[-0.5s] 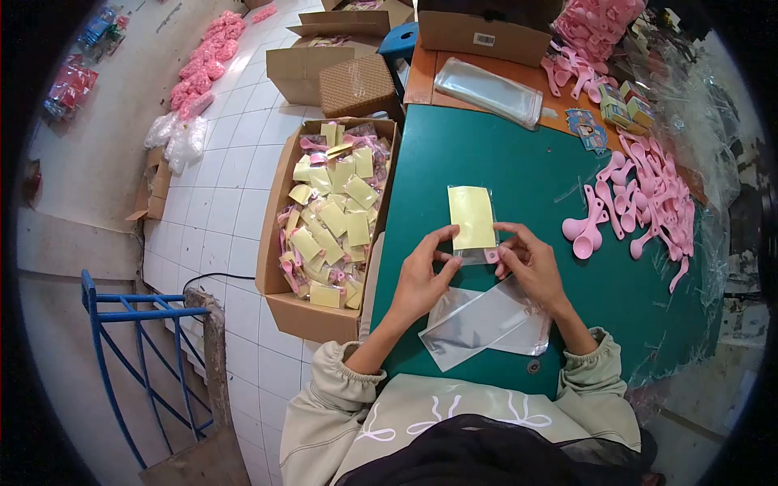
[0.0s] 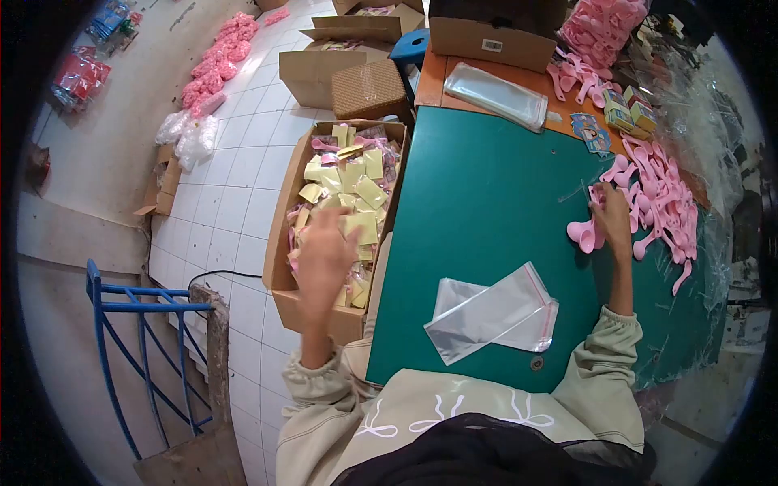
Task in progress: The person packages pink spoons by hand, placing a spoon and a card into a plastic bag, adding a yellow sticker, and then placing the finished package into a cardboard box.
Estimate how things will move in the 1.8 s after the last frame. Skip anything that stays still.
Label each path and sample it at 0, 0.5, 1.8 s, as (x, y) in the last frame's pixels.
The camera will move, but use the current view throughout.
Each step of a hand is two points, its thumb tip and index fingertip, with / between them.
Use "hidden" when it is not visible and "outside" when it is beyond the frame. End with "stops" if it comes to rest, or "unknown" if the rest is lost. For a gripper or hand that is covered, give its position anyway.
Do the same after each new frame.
bagged spoon package with yellow card: (409, 216) (333, 215) (333, 215)
pink measuring spoon set: (591, 224) (593, 227) (539, 231)
left hand: (358, 227)/(346, 210) (510, 276)/(508, 265) (496, 249)/(496, 234)
right hand: (593, 205)/(598, 187) (606, 210)/(600, 204) (565, 213)/(567, 193)

